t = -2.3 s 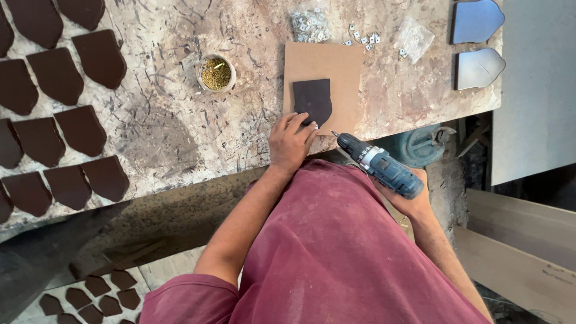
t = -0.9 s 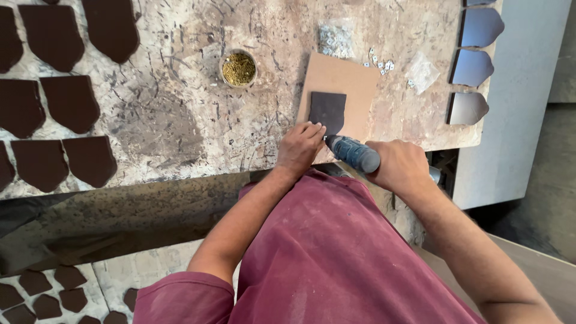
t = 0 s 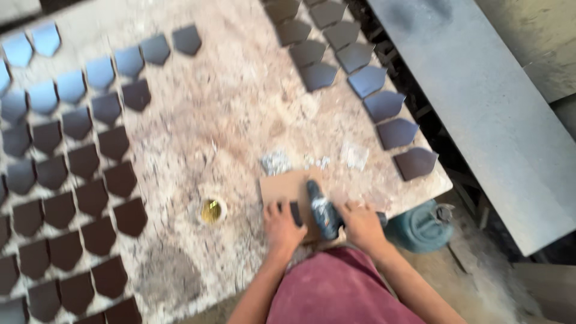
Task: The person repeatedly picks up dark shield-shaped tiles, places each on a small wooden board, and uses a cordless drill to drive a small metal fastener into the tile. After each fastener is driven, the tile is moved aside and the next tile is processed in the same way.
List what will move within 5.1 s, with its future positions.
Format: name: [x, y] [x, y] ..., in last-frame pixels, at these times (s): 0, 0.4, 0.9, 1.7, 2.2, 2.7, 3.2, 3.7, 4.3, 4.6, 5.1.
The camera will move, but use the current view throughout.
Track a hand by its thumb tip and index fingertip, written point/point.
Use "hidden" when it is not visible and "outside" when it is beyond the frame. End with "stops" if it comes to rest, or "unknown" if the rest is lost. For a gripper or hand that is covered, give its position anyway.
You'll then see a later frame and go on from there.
blue cordless drill: [324, 212] [299, 223] [299, 223] [299, 223] [299, 223] [299, 223] [299, 223] [299, 223] [299, 223] [299, 223] [278, 219]
dark shield-shaped tile: [289, 214] [284, 205] [342, 107] [327, 91] stops
dark shield-shaped tile: [131, 217] [131, 217] [131, 217] [131, 217] [131, 217] [131, 217] [131, 217] [131, 217] [121, 218] [154, 255] [235, 242]
small wooden board: [293, 205] [293, 205] [293, 205] [293, 205] [268, 207] [266, 211] [263, 214] [251, 218] stops
empty clear plastic bag: [355, 156] [355, 156] [355, 156] [355, 156] [355, 156] [354, 141] [293, 145] [281, 153] stops
left hand: [304, 224]/[283, 197] [284, 201]/[270, 194] [293, 189]/[290, 189] [234, 201]/[205, 187] [264, 218]/[239, 205] [251, 224]/[234, 207] [249, 227]/[235, 210] [224, 228]/[217, 218] [138, 209]/[103, 214] [148, 253]/[153, 247] [232, 243]/[216, 239]
right hand: [346, 224]/[334, 203] [311, 202]/[308, 191] [351, 94]/[356, 86] [321, 167]/[326, 158] [273, 184]/[282, 161] [344, 144]/[360, 132] [291, 147]/[293, 130] [290, 177]/[292, 173] [282, 227]/[280, 222] [276, 225]/[276, 220] [279, 202]/[282, 198]

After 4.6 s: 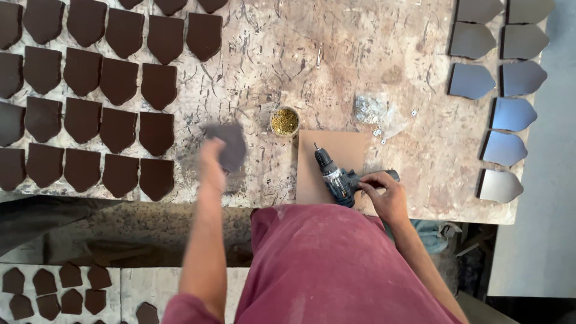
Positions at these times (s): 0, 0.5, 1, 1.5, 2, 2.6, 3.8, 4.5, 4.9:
blue cordless drill: [342, 183] [337, 173] [375, 174] [389, 172] [387, 174] [422, 207] [388, 205] [413, 218] [437, 215]
dark shield-shaped tile: [225, 146] [302, 176] [322, 167] [330, 166] stops
small brass screw: hidden hidden hidden hidden hidden hidden [347, 155] [387, 157] [405, 157]
left hand: [223, 141]/[225, 136] [304, 175]/[287, 163] [321, 164]/[301, 143] [290, 126]/[289, 125] [284, 111]/[282, 109] [291, 111]/[288, 109] [341, 154]/[342, 154] [349, 125]/[349, 125] [359, 128]/[358, 119]
right hand: [361, 185]/[364, 180] [368, 163]/[373, 162] [393, 166]/[397, 164] [352, 173]/[352, 163] [402, 183]/[394, 158] [409, 224]/[410, 206] [379, 220]/[388, 209] [396, 222]/[403, 212] [413, 217]/[419, 213]

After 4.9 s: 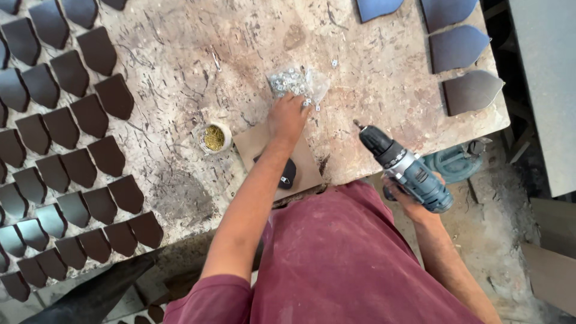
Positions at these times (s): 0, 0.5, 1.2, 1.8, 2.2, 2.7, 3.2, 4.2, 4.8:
blue cordless drill: [408, 171] [397, 177] [369, 188] [366, 190] [354, 186] [340, 190] [331, 186] [327, 169] [329, 167]
dark shield-shaped tile: [283, 172] [283, 172] [285, 160] [288, 156] [292, 157] [295, 157] [294, 157] [282, 173] [391, 78]
small silver metal hanger: [284, 180] [286, 180] [296, 177] hidden hidden hidden hidden hidden hidden
small brass screw: [356, 122] [338, 134] [302, 165] [305, 178] [300, 181] hidden hidden hidden hidden
left hand: [307, 109]/[301, 101] [284, 165]/[278, 164] [295, 182]/[291, 176] [297, 183]/[294, 177] [300, 184]/[297, 178] [301, 184]/[294, 171] [299, 184]/[294, 172] [275, 176]/[285, 168] [309, 141]/[306, 127]
right hand: [385, 181]/[391, 174] [377, 189]/[386, 183] [347, 206]/[349, 196] [356, 208]/[356, 193] [347, 205]/[346, 189] [333, 201]/[342, 197] [327, 190]/[326, 187] [349, 179]/[329, 155] [403, 88]/[399, 87]

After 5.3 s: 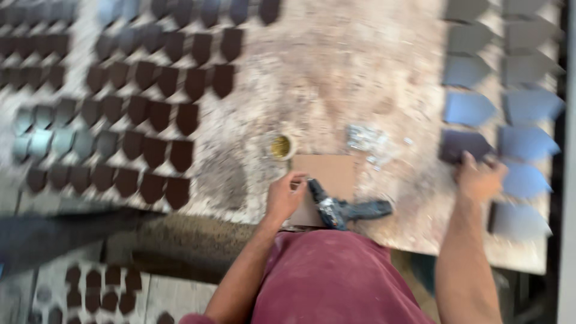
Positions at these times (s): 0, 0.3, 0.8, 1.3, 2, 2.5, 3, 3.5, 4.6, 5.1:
blue cordless drill: [337, 210] [337, 210] [318, 203] [374, 202] [387, 215] [376, 215] [369, 225] [382, 233] [424, 237] [408, 238]
dark shield-shaped tile: [464, 148] [458, 152] [446, 135] stops
dark shield-shaped tile: [181, 155] [181, 155] [159, 140] [272, 173] [302, 186] stops
small brass screw: hidden hidden hidden hidden hidden hidden [315, 184] [334, 190] [382, 185] [355, 191]
left hand: [304, 183]/[303, 173] [238, 165]/[230, 157] [178, 143]/[150, 132] [270, 173]/[263, 162] [260, 139]/[261, 141] [278, 144]/[275, 145] [312, 181]/[313, 180] [335, 189]/[333, 184] [338, 174]/[336, 171] [309, 190]/[309, 185]
right hand: [466, 153]/[488, 161] [438, 172]/[456, 170] [327, 219]/[318, 193] [358, 226]/[368, 206] [367, 224]/[371, 220] [358, 225]/[361, 220] [354, 238]/[356, 229] [369, 246]/[371, 237] [405, 244]/[411, 235] [386, 245]/[388, 239]

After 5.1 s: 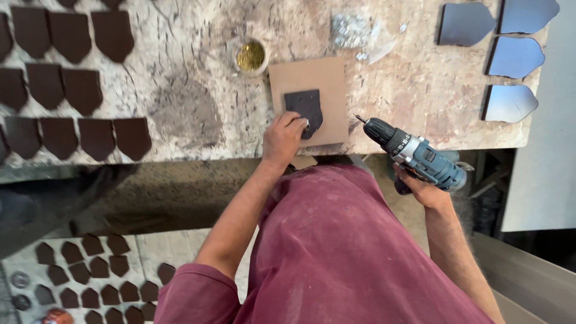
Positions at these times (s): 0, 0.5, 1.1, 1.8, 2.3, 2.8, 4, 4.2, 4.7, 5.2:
blue cordless drill: [417, 156] [394, 156] [363, 145] [343, 141] [344, 137] [339, 148] [337, 115] stops
dark shield-shaped tile: [304, 112] [297, 105] [296, 106] [295, 107] [296, 106] [308, 104] [404, 89] [482, 73] [497, 55] [498, 43]
small silver metal hanger: [306, 122] [310, 124] [313, 128] [315, 131] [316, 130] hidden hidden hidden hidden hidden
small brass screw: [357, 116] [337, 127] [316, 129] hidden hidden hidden hidden hidden hidden hidden
left hand: [305, 125]/[304, 118] [311, 131]/[310, 124] [313, 133]/[310, 127] [314, 136]/[311, 118] [314, 139]/[311, 120] [307, 136]/[307, 119] [364, 113]/[348, 82] [350, 105]/[334, 81] [332, 108]/[318, 89] [315, 108]/[302, 94]
right hand: [397, 169]/[399, 161] [379, 171]/[381, 162] [362, 162]/[370, 152] [350, 152]/[357, 144] [360, 137]/[350, 132] [362, 148]/[351, 139] [385, 106]/[387, 96] [452, 85]/[456, 82] [464, 68]/[472, 75] [459, 64]/[479, 64]

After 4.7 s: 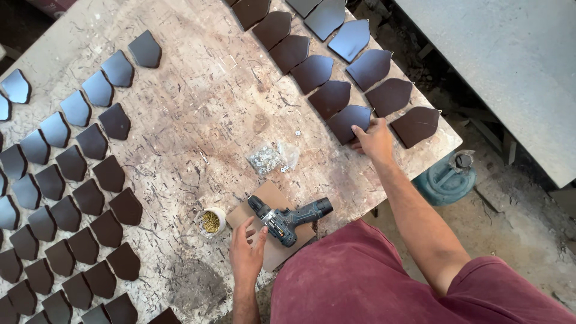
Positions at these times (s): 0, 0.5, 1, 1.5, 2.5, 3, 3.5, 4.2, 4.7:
blue cordless drill: [284, 221] [284, 221] [284, 221] [284, 221] [284, 221] [284, 221] [284, 221] [315, 200] [331, 194]
dark shield-shaped tile: [349, 123] [333, 126] [305, 154] stops
dark shield-shaped tile: [126, 206] [126, 206] [126, 206] [109, 224] [94, 232] [210, 252] [215, 260] [210, 266] [210, 266]
left hand: [265, 228]/[251, 218] [254, 235]/[242, 228] [187, 253]/[183, 253] [133, 210]/[104, 220] [126, 216]/[91, 227] [219, 242]/[216, 235] [231, 245]/[225, 242] [192, 219]/[190, 220] [190, 224]/[192, 223]
right hand: [354, 128]/[367, 125] [344, 130]/[358, 121] [306, 142]/[309, 138] [289, 200]/[291, 194] [332, 188]/[335, 185] [269, 216]/[269, 209] [260, 232]/[254, 222] [317, 223]/[313, 205] [321, 222]/[319, 213]

